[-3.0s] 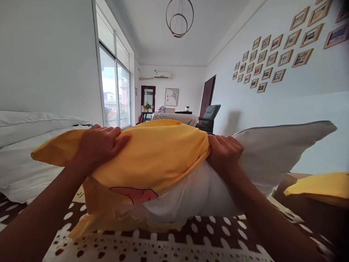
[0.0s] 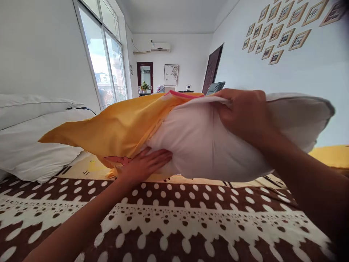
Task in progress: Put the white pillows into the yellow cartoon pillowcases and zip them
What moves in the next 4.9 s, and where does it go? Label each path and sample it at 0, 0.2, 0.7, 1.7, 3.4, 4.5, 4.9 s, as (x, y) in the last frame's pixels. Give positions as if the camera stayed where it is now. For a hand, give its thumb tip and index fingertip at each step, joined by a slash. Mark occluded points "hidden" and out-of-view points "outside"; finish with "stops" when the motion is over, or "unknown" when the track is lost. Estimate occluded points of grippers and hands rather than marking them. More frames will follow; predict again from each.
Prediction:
white pillow: (202, 142) (190, 130) (199, 172) (170, 171) (159, 156) (167, 159) (165, 157)
yellow cartoon pillowcase: (128, 127) (154, 105) (164, 150) (161, 140) (160, 142) (159, 145) (161, 147)
left hand: (155, 163)/(170, 159) (164, 146)/(168, 138) (154, 186)/(155, 187) (151, 158)/(150, 154) (137, 162)/(144, 165) unknown
right hand: (215, 102)/(208, 102) (198, 117)/(187, 110) (153, 185)/(153, 187) (195, 151)/(196, 158) (169, 169)/(161, 156) (197, 153)/(195, 154) (193, 179)/(191, 179)

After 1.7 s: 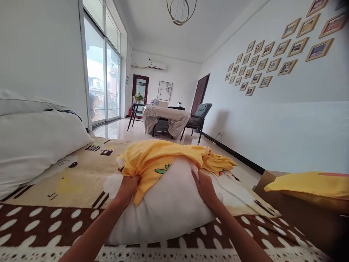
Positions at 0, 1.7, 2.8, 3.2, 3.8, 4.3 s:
white pillow: (166, 204) (156, 187) (165, 190) (165, 190) (161, 191) (161, 191)
yellow cartoon pillowcase: (155, 160) (155, 163) (153, 166) (156, 170) stops
left hand: (142, 181)/(141, 177) (126, 191)/(135, 195) unknown
right hand: (191, 175)/(192, 183) (164, 198)/(155, 181) (195, 179)/(193, 180) (192, 213)/(189, 213) (183, 170)/(182, 170) (186, 177)/(187, 182)

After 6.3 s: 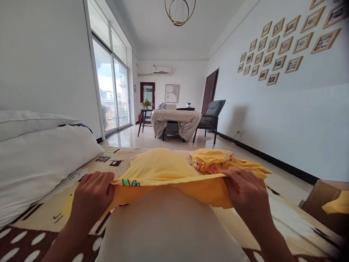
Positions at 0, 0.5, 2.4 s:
white pillow: (169, 226) (169, 226) (178, 219)
yellow cartoon pillowcase: (166, 175) (165, 160) (145, 169)
left hand: (106, 177)/(113, 180) (133, 138)/(132, 143) (165, 180)/(170, 177)
right hand: (222, 173)/(218, 172) (193, 144)/(194, 147) unknown

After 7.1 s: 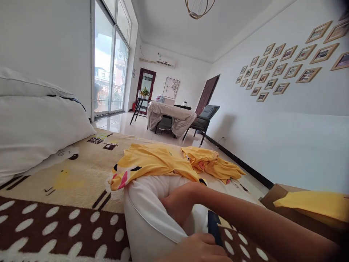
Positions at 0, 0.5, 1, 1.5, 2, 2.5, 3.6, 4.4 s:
white pillow: (158, 215) (163, 215) (178, 224) (198, 221) (197, 220) (201, 245) (202, 252) (200, 249)

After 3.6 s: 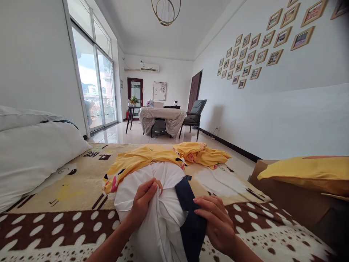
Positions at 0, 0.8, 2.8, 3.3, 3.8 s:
white pillow: (161, 211) (159, 209) (163, 212) (161, 216) (169, 218)
left hand: (158, 182)/(158, 196) (169, 207)/(173, 220) unknown
right hand: (209, 217)/(196, 214) (191, 205)/(186, 188) (218, 205)/(204, 206) (253, 260)/(227, 233) (236, 211)/(230, 215)

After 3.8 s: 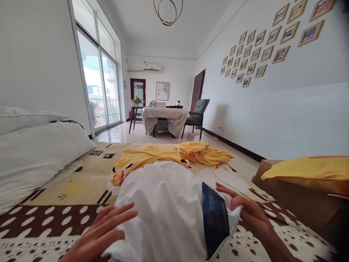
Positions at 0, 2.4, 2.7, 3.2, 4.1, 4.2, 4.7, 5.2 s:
white pillow: (169, 211) (162, 201) (162, 205) (176, 199) (171, 200) (169, 199) (161, 200) (168, 199)
left hand: (125, 233)/(137, 229) (175, 169)/(172, 175) (174, 178)/(175, 182) (171, 180)/(173, 183) (153, 172)/(155, 175) (155, 172)/(155, 172) (149, 166)/(151, 169) (154, 172)/(158, 176)
right hand: (235, 207)/(228, 211) (175, 200)/(187, 180) (180, 191)/(176, 188) (197, 184)/(201, 190) (170, 173)/(172, 176) (169, 172)/(170, 175) (158, 173)/(157, 175) (164, 163)/(167, 167)

